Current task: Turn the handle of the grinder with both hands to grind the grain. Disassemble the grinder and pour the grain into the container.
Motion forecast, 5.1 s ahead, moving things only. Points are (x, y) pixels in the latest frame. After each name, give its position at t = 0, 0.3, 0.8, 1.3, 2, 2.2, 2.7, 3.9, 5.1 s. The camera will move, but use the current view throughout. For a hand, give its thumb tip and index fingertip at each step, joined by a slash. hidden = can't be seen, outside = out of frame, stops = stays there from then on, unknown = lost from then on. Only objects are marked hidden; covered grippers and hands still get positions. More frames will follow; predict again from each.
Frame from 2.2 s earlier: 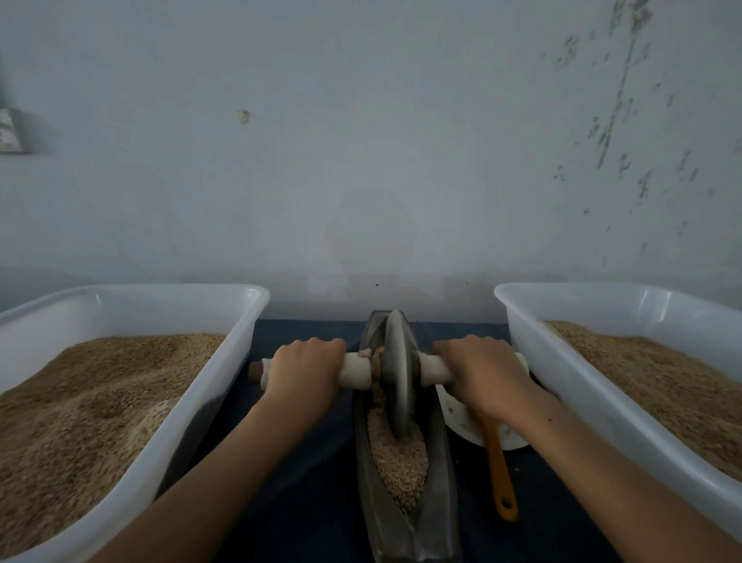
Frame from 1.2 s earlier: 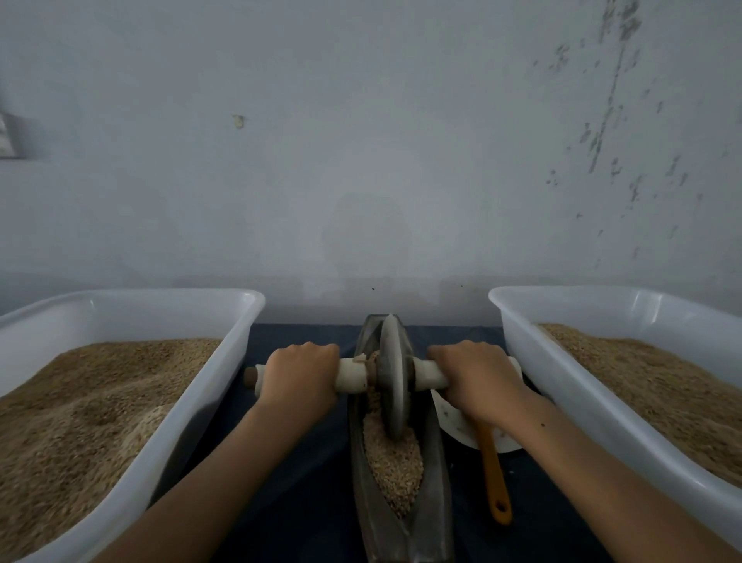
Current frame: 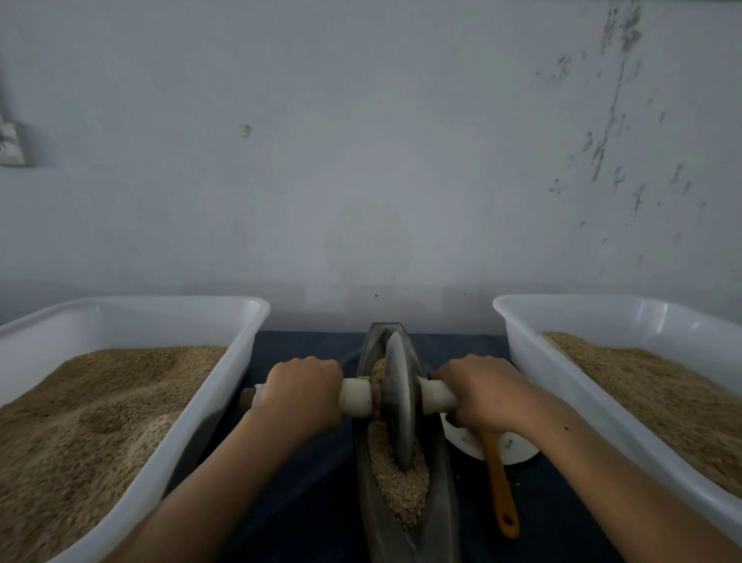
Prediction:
metal grinding wheel with white handles: (399, 397) (399, 379) (397, 396) (395, 385) (397, 386) (398, 387) (394, 378) (297, 343) (290, 360)
left hand: (337, 399)/(334, 377) (344, 371)/(341, 357) (337, 397)/(333, 378) (345, 386)/(341, 371) (339, 382)/(337, 366) (341, 382)/(337, 366) (345, 391)/(342, 385) (316, 400)/(311, 399) (313, 405)/(278, 380)
right hand: (447, 405)/(437, 392) (435, 375)/(430, 367) (441, 396)/(431, 383) (433, 379)/(431, 376) (440, 386)/(431, 377) (441, 390)/(431, 380) (442, 354)/(435, 352) (300, 308)/(302, 289) (316, 329)/(305, 300)

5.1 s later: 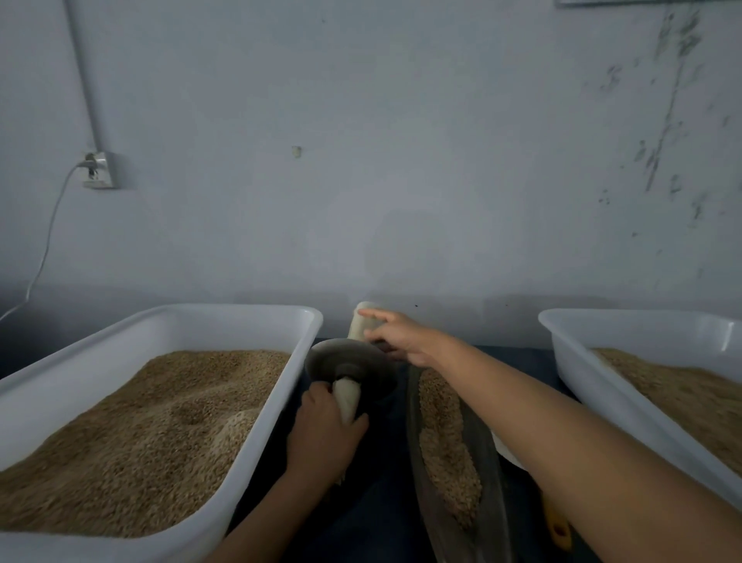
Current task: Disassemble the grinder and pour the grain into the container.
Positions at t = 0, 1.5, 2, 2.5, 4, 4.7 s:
boat-shaped metal grinder trough: (452, 447) (467, 418) (473, 387) (486, 386) (221, 309) (193, 313)
orange-handled brush: (554, 517) (554, 517) (554, 517) (561, 475) (212, 241) (169, 258)
left hand: (366, 410)/(333, 385) (444, 390)/(458, 407) (427, 342)/(454, 360) (425, 341)/(444, 361) (216, 286)/(246, 304) (188, 286)/(226, 304)
right hand: (366, 339)/(355, 312) (467, 379)/(456, 380) (462, 331)/(451, 327) (516, 431)/(538, 395) (275, 270)/(247, 263) (232, 278)/(226, 290)

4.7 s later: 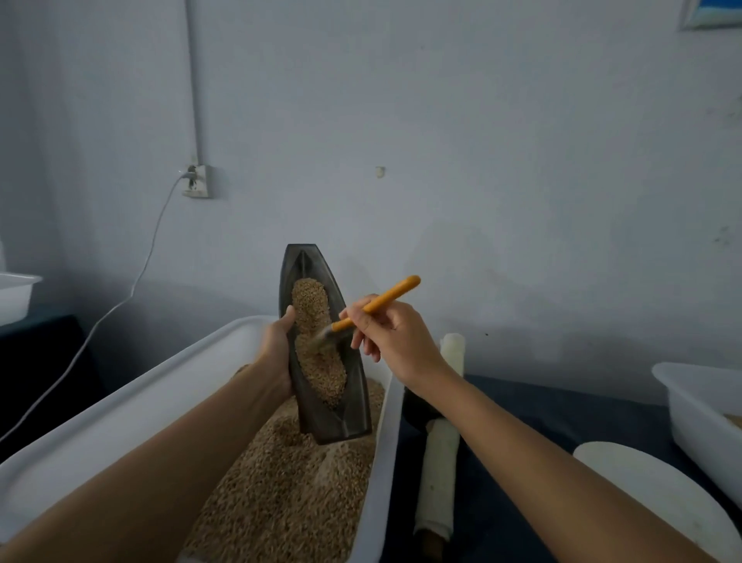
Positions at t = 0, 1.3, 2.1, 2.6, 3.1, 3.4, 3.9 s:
boat-shaped metal grinder trough: (320, 342) (314, 339) (305, 336) (310, 336) (318, 341) (315, 337) (320, 342)
orange-handled brush: (365, 310) (339, 321) (342, 329) (333, 334) (320, 279) (322, 304) (313, 259)
left hand: (295, 305)/(326, 326) (290, 299)/(315, 326) (282, 301)/(300, 324) (282, 298)/(293, 316) (298, 301)/(323, 315) (292, 299)/(314, 318) (300, 301)/(321, 315)
right hand: (350, 307)/(340, 317) (331, 312)/(336, 338) (328, 326)/(341, 358) (324, 327)/(338, 357) (325, 275)/(324, 287) (325, 295)/(336, 324) (321, 255)/(321, 275)

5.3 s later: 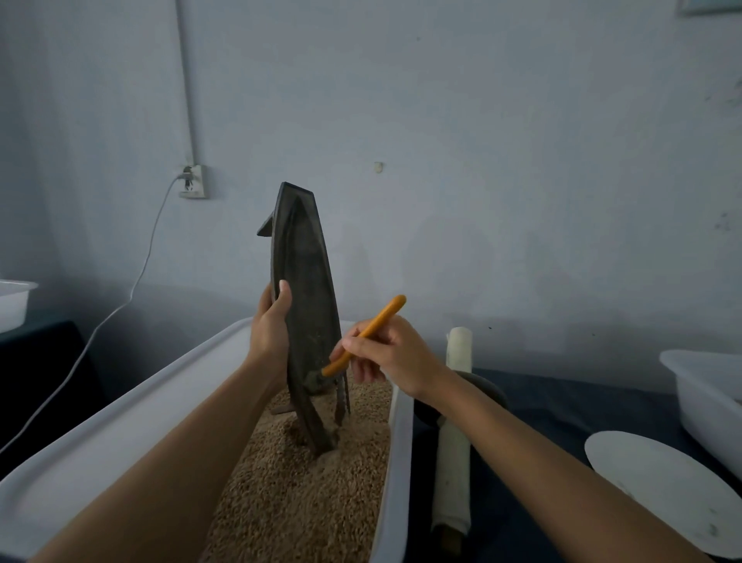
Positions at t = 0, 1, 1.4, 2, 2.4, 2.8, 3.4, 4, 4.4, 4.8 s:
boat-shaped metal grinder trough: (308, 311) (293, 299) (293, 293) (298, 292) (304, 292) (300, 293) (295, 285) (278, 283) (267, 284) (285, 285)
orange-handled brush: (358, 341) (368, 324) (380, 358) (379, 358) (345, 299) (366, 324) (389, 352) (385, 368) (405, 367) (334, 310)
left hand: (283, 280)/(285, 283) (265, 274)/(263, 272) (271, 270)/(265, 260) (275, 271)/(265, 256) (283, 270)/(280, 258) (277, 270)/(274, 258) (276, 266)/(266, 247) (256, 265)/(244, 252) (243, 267)/(226, 256) (263, 266)/(255, 253)
right hand: (344, 334)/(337, 354) (362, 311)/(347, 329) (377, 335)/(365, 363) (374, 336)/(362, 364) (337, 287)/(318, 297) (363, 304)/(350, 325) (386, 334)/(371, 355) (384, 350)/(367, 372) (401, 347)/(385, 371) (333, 302)/(318, 314)

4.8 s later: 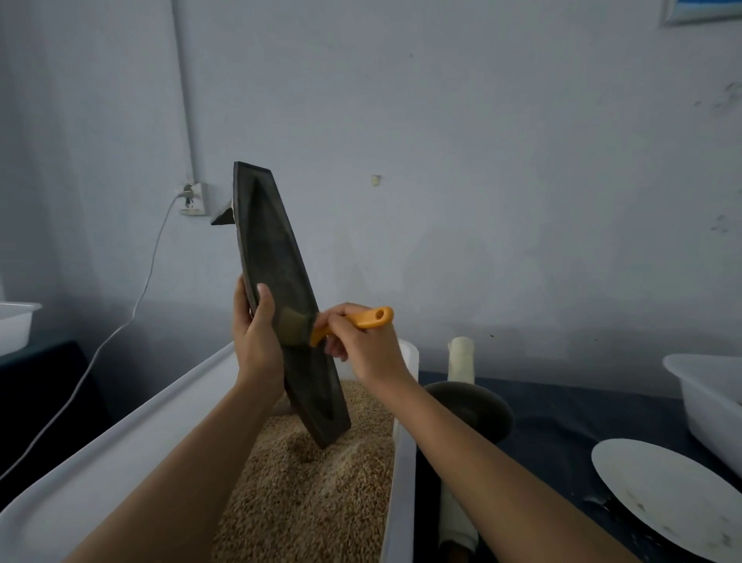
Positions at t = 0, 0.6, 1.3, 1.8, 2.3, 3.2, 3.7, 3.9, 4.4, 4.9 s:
boat-shaped metal grinder trough: (285, 302) (276, 302) (335, 305) (478, 342) (704, 488) (646, 537) (695, 560) stops
orange-handled brush: (334, 325) (399, 380) (370, 300) (495, 313) (679, 434) (667, 502) (692, 510) (725, 486) outside outside
left hand: (263, 283)/(255, 270) (254, 286)/(238, 272) (283, 268)/(319, 290) (408, 284)/(447, 315) (561, 367)/(609, 407) (527, 449)/(547, 475) (594, 472)/(545, 429) (674, 493)/(663, 431) (699, 525)/outside outside
right hand: (333, 317)/(318, 329) (396, 358)/(385, 384) (382, 281)/(353, 294) (472, 296)/(440, 288) (633, 405)/(608, 388) (631, 467)/(598, 469) (711, 482)/(676, 483) outside outside outside

